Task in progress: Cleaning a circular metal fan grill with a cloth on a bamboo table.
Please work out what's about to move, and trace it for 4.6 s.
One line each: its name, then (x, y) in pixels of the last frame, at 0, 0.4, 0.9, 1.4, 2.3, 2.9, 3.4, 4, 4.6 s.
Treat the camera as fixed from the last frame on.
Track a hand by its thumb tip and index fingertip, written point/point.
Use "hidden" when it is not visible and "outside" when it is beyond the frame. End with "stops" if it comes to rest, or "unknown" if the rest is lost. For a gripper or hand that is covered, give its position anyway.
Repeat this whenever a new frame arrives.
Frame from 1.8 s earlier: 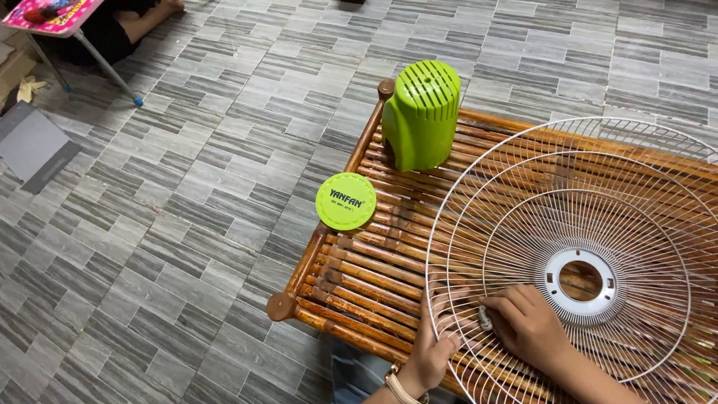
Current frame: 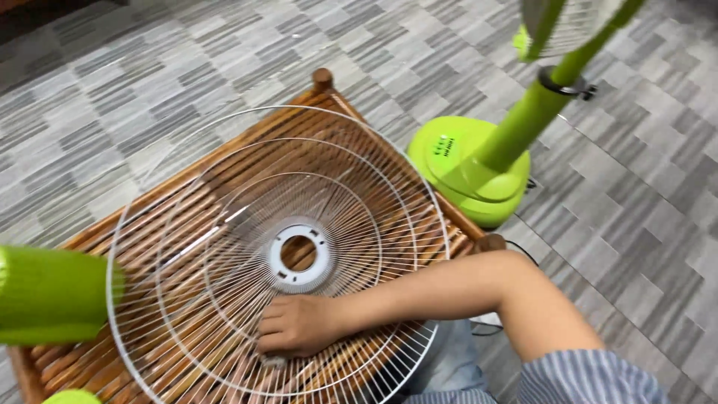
round white wire fan grill: hidden hidden hidden (309, 255) (306, 259) (305, 260) (305, 258) (302, 261) (289, 271)
small grey cleaning cloth: (271, 359) (275, 358) (276, 360) (280, 365) (275, 369) (274, 370) (274, 369) (275, 368) (285, 313)
right hand: (270, 353)/(264, 343) (270, 352)/(263, 344) (271, 351)/(267, 343) (274, 355)/(269, 349) (265, 365)/(261, 354) (267, 366)/(259, 356) (265, 365)/(261, 355) (269, 364)/(261, 355) (282, 307)/(271, 302)

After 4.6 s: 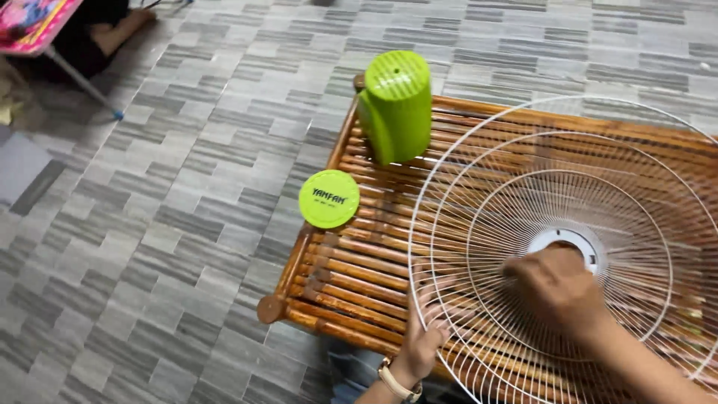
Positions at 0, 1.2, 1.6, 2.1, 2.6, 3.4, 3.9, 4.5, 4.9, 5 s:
round white wire fan grill: (564, 256) (551, 248) (553, 248) (554, 252) (549, 254) (546, 239) (546, 233) (554, 243) stops
small grey cleaning cloth: (512, 276) (552, 174) (476, 235) (498, 319) (555, 343) (634, 194) (493, 167) (464, 302) (590, 125) (584, 125)
left hand: (442, 332)/(418, 266) (438, 330)/(413, 263) (437, 322)/(410, 263) (434, 319)/(404, 269) (431, 328)/(397, 269) (434, 317)/(405, 262) (438, 324)/(409, 256) (434, 323)/(406, 267) (435, 326)/(407, 267) (437, 328)/(409, 265)
right hand: (513, 270)/(512, 259) (562, 180)/(558, 185) (471, 243)/(469, 236) (501, 357)/(492, 338) (574, 387)/(547, 362) (651, 186)/(663, 198) (480, 173)/(478, 166) (463, 331)/(459, 321) (588, 131)/(581, 128) (571, 134)/(565, 117)

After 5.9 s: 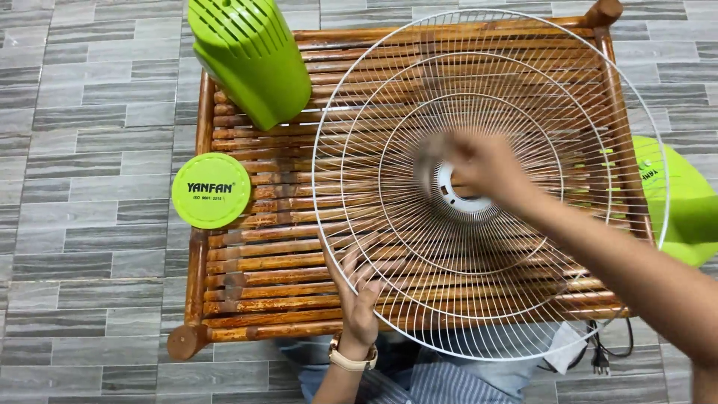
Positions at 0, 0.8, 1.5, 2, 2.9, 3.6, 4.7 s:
small grey cleaning cloth: (427, 160) (332, 149) (361, 275) (441, 323) (542, 86) (531, 165) (468, 146)
left hand: (374, 293)/(327, 247) (375, 298)/(331, 242) (378, 307)/(323, 246) (345, 278)/(298, 241) (385, 302)/(348, 258) (381, 307)/(339, 259) (391, 313)/(344, 265)
right hand: (444, 153)/(442, 151) (330, 163)/(324, 150) (382, 300)/(364, 284) (465, 349)/(448, 337) (555, 84)/(547, 79) (525, 185)/(525, 165) (466, 152)/(472, 146)

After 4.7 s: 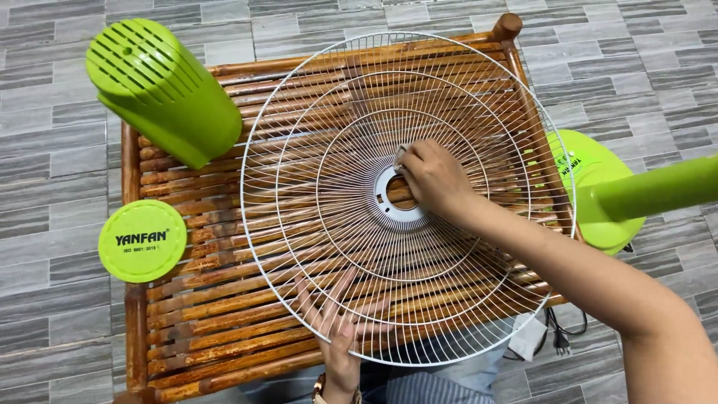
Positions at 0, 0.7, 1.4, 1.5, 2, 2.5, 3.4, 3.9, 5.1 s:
round white wire fan grill: (404, 193) (401, 191) (400, 192) (400, 193) (406, 192) (421, 192) stops
small grey cleaning cloth: (402, 156) (388, 168) (387, 155) (386, 156) (409, 163) (461, 282) (436, 333) (433, 334) (440, 350)
left hand: (350, 331)/(298, 290) (354, 337)/(301, 294) (354, 338)/(300, 294) (354, 338)/(300, 295) (352, 333)/(302, 294) (246, 339)/(231, 321) (411, 353)/(412, 352) (396, 353)/(397, 349) (428, 354)/(420, 316)
right hand: (401, 162)/(405, 156) (386, 198)/(380, 187) (393, 169)/(400, 165) (394, 170)/(401, 165) (415, 179)/(416, 168) (494, 272)/(487, 277) (474, 334)/(474, 334) (482, 340)/(483, 337) (477, 344)/(461, 357)

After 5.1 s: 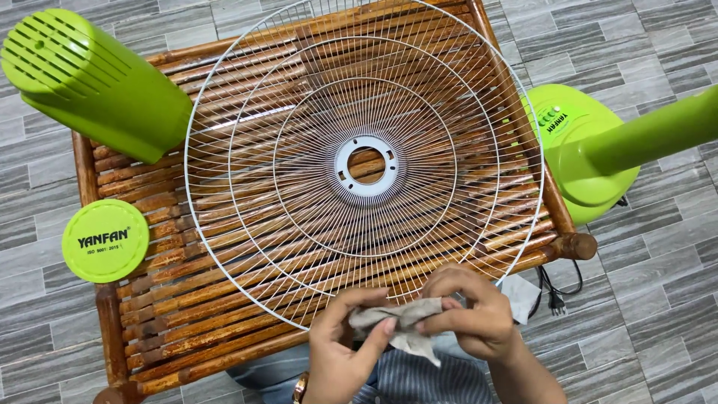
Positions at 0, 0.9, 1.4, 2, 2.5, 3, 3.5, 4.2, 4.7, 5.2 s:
small grey cleaning cloth: (402, 323) (400, 311) (411, 316) (415, 334) (435, 297) (388, 164) (341, 171) (371, 194) (407, 187) (351, 142)
left hand: (393, 328)/(382, 291) (387, 335)/(376, 327) (396, 327)/(372, 278) (401, 343)/(396, 338) (407, 333)/(390, 304) (400, 314)/(391, 279) (422, 331)/(386, 288) (420, 331)/(385, 289) (413, 336)/(380, 291) (407, 342)/(381, 295)
right hand: (436, 314)/(422, 328) (404, 339)/(398, 309) (426, 327)/(418, 313) (419, 333)/(412, 318) (438, 305)/(436, 296) (405, 165)/(394, 155) (338, 177)/(336, 170) (387, 200)/(372, 198) (419, 184)/(405, 184) (366, 154)/(350, 146)

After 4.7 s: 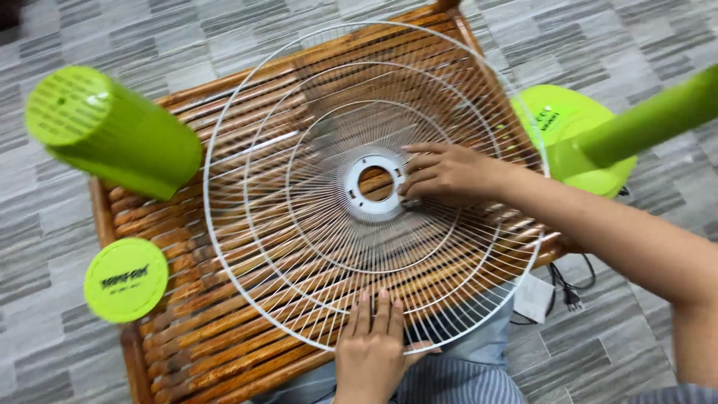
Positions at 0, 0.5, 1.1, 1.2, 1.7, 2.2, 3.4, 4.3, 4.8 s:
small grey cleaning cloth: (409, 200) (350, 163) (373, 175) (382, 175) (398, 185) (431, 169) (442, 194) (468, 181) (406, 283)
left hand: (433, 346)/(395, 305) (427, 353)/(397, 309) (428, 348)/(398, 310) (424, 349)/(396, 310) (405, 354)/(378, 309) (407, 357)/(379, 312) (431, 349)/(396, 312) (432, 350)/(396, 310) (435, 353)/(396, 308)
right hand: (420, 196)/(407, 197) (365, 172)/(350, 167) (392, 174)/(379, 169) (396, 172)/(392, 168) (403, 178)/(411, 175) (446, 171)/(435, 167) (454, 201)/(447, 191) (484, 205)/(480, 189) (418, 283)/(404, 281)

